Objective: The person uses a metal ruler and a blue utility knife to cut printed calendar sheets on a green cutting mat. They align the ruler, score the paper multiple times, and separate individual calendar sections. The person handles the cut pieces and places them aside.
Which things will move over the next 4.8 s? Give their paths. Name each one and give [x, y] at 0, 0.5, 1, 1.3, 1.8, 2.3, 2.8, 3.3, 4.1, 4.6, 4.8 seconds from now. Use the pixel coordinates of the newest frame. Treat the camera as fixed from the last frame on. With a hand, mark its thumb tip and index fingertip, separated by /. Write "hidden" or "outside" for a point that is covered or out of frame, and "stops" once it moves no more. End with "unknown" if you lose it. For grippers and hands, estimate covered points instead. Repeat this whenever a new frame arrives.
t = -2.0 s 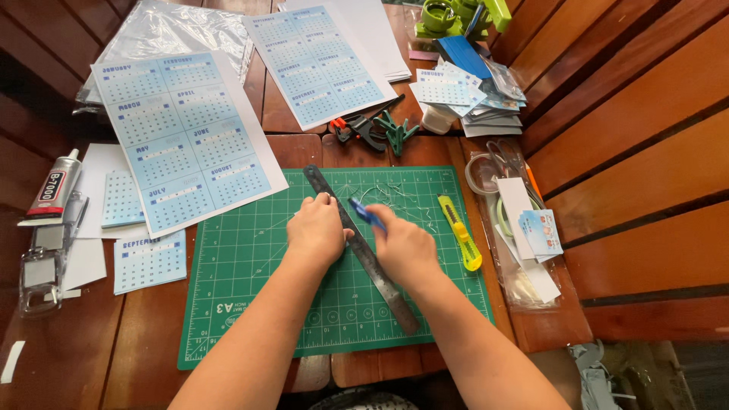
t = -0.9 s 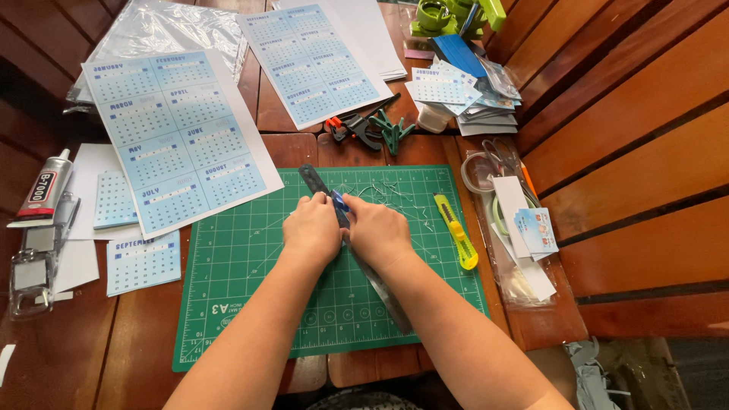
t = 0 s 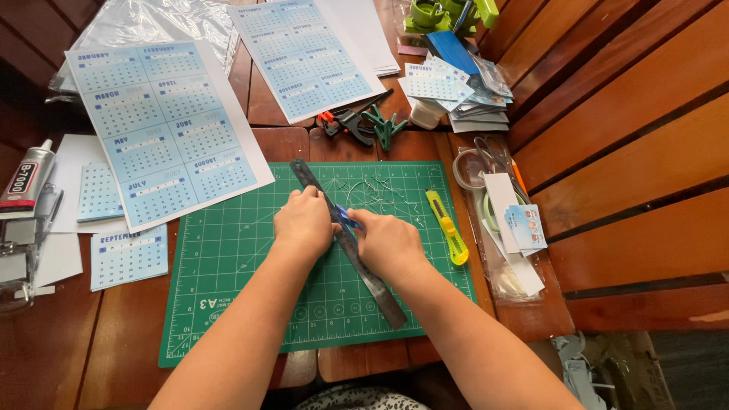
blue utility knife: [347, 221] [361, 235] [372, 246] [383, 220] [398, 206] [409, 223] [392, 205] [341, 203] [336, 201] [341, 207] [344, 211]
right hand: [359, 230]/[349, 217] [371, 245]/[359, 232] [384, 259]/[372, 245] [396, 239]/[379, 213] [402, 225]/[400, 195] [421, 249]/[411, 222] [405, 232]/[396, 199] [350, 218]/[342, 195] [344, 214]/[334, 195] [354, 218]/[342, 203] [357, 221]/[346, 209]

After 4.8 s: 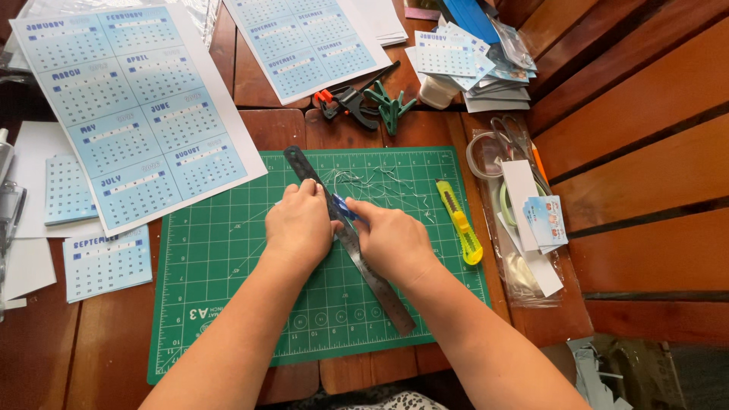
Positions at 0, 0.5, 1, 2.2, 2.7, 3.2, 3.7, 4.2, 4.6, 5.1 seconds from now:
blue utility knife: [345, 210] [360, 230] [367, 244] [409, 182] [344, 204] [340, 201] [336, 199] [340, 203] [351, 217] [360, 230]
right hand: [360, 222]/[347, 207] [374, 242]/[359, 225] [384, 259]/[367, 238] [397, 206]/[390, 194] [358, 222]/[347, 198] [352, 218]/[340, 192] [348, 211]/[335, 192] [356, 214]/[342, 200] [364, 229]/[350, 212] [374, 244]/[360, 226]

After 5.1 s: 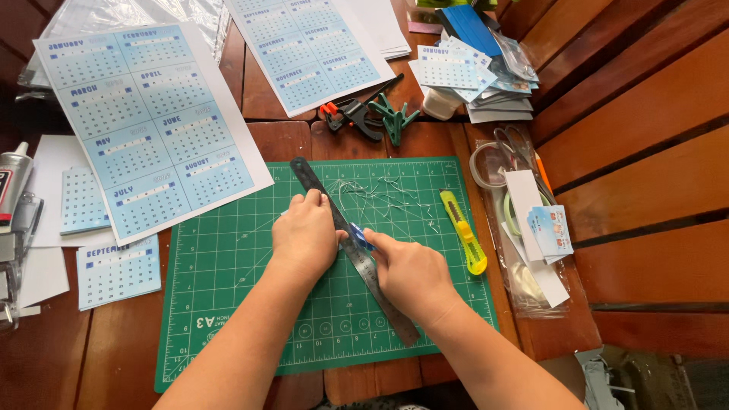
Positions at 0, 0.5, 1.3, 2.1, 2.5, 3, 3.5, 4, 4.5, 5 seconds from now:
metal ruler: [353, 249] [355, 250] [361, 247] [360, 246] [380, 213] [379, 215] [380, 215] [382, 214] [362, 223] [362, 223]
blue utility knife: [364, 239] [388, 220] [390, 188] [413, 196] stops
small stack of January calendar cards: hidden hidden [326, 229] [325, 230] [321, 228] [319, 231] [323, 230] [327, 240] [332, 291] [326, 308]
left hand: [342, 240]/[321, 201] [342, 239]/[321, 202] [346, 238]/[326, 199] [332, 235]/[324, 206] [327, 236]/[315, 201] [332, 234]/[309, 197] [339, 235]/[319, 201] [334, 241]/[324, 226] [326, 283]/[332, 259] [312, 295]/[315, 278]
right hand: [379, 253]/[365, 236] [409, 253]/[381, 229] [379, 212]/[378, 204] [378, 236]/[375, 222] [388, 239]/[378, 227] [385, 241]/[378, 226] [385, 241]/[380, 225] [381, 240]/[382, 217] [367, 275]/[360, 245] [363, 290]/[376, 274]

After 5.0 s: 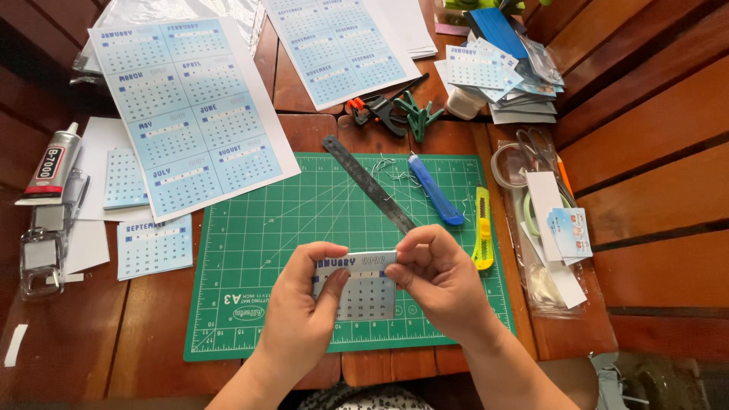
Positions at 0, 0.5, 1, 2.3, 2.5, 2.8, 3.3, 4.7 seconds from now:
metal ruler: [387, 205] [387, 205] [387, 205] [387, 205] [387, 205] [395, 207] [391, 206] [377, 244]
small stack of January calendar cards: [354, 286] [352, 295] [353, 294] [344, 250] [348, 247] [345, 246] [343, 242] [345, 253]
left hand: [341, 273]/[344, 257] [336, 283]/[335, 267] [341, 289]/[337, 277] [345, 238]/[347, 201] [351, 241]/[349, 230] [363, 259]/[351, 233] [362, 258]/[350, 232] [357, 258]/[344, 220]
right hand: [390, 271]/[403, 256] [389, 278]/[393, 255] [396, 285]/[398, 273] [367, 257]/[363, 248] [366, 258]/[363, 248] [419, 252]/[426, 228] [438, 264]/[438, 259] [388, 323]/[394, 287]

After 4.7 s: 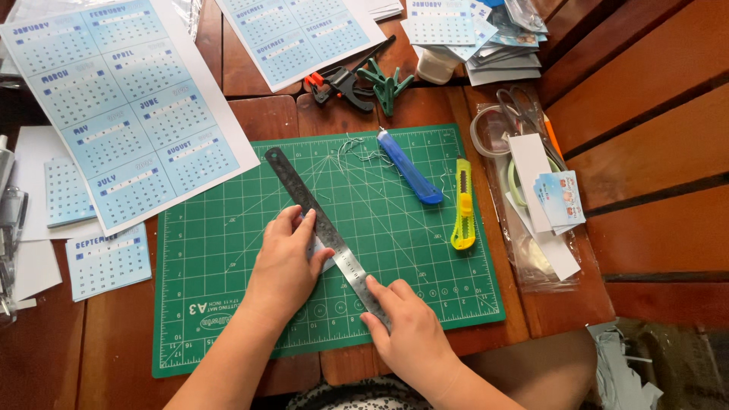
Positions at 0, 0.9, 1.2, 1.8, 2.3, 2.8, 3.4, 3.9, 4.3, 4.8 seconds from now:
small stack of January calendar cards: [314, 247] [316, 247] [315, 247] [317, 246] [317, 247] [319, 248] [318, 248] [294, 238] [275, 230] [280, 227]
left hand: [329, 251]/[311, 212] [329, 251]/[313, 215] [331, 250]/[312, 215] [331, 252]/[313, 216] [331, 251]/[313, 216] [331, 251]/[313, 216] [331, 252]/[313, 215] [334, 254]/[314, 228] [337, 257]/[312, 217] [338, 260]/[313, 224]
right hand: [365, 318]/[370, 279] [364, 320]/[368, 281] [364, 319]/[368, 282] [365, 319]/[369, 281] [364, 319]/[369, 281] [364, 319]/[369, 281] [364, 318]/[369, 281] [363, 319]/[368, 281] [396, 214]/[411, 187] [404, 189]/[404, 168]

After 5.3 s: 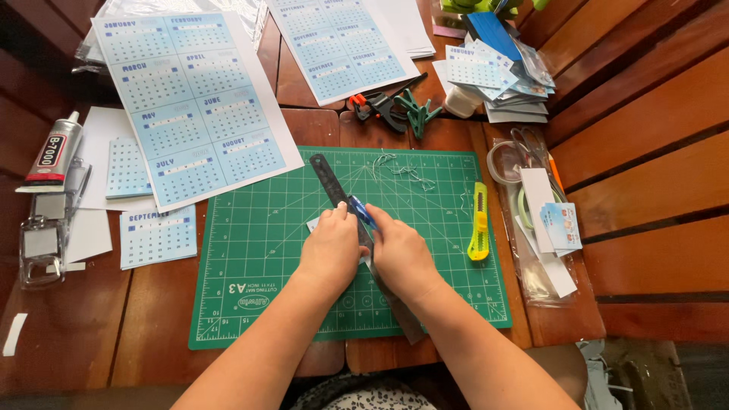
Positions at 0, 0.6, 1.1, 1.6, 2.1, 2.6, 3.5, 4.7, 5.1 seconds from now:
blue utility knife: [364, 214] [360, 213] [364, 222] [378, 242] [381, 224] [365, 213] [365, 220] [396, 265] [432, 234]
left hand: [363, 259]/[348, 218] [362, 259]/[348, 219] [362, 257]/[346, 220] [362, 256]/[346, 220] [364, 259]/[346, 219] [365, 259]/[347, 220] [365, 259]/[347, 221] [365, 255]/[348, 237] [367, 255]/[349, 227]
right hand: [377, 233]/[367, 207] [367, 230]/[362, 209] [377, 238]/[366, 218] [391, 258]/[380, 238] [395, 242]/[384, 220] [378, 231]/[369, 207] [379, 237]/[367, 217] [408, 282]/[397, 260] [435, 254]/[437, 217]

